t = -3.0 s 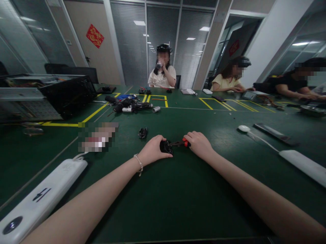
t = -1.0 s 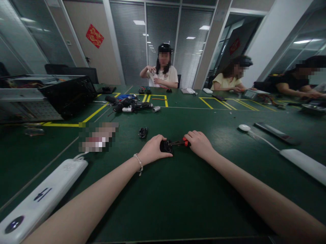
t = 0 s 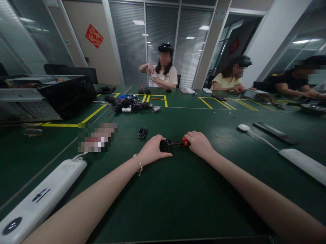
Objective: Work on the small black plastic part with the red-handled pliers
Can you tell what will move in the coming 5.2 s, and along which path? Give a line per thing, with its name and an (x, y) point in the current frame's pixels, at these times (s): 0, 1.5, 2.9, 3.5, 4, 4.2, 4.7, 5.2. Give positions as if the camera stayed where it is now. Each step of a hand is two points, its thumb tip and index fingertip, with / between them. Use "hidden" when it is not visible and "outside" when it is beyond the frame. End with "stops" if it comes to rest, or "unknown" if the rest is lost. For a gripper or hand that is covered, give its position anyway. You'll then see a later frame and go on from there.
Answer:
red-handled pliers: (183, 142) (183, 142) (183, 142) (186, 138) (187, 135) (188, 135) (188, 134) (187, 136)
right hand: (191, 141)/(185, 139) (191, 142)/(185, 138) (191, 142)/(186, 139) (193, 139)/(188, 136) (195, 136)/(191, 133) (195, 135)/(191, 132) (195, 136)/(191, 132) (192, 139)/(186, 133)

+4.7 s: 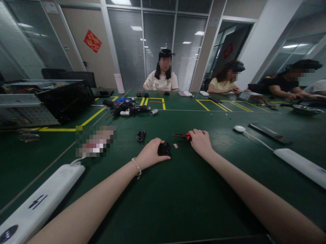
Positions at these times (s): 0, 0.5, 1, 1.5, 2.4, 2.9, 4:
red-handled pliers: (186, 136) (184, 139) (180, 144) stops
right hand: (193, 138)/(189, 134) (190, 141)/(184, 136) (187, 144)/(181, 139) stops

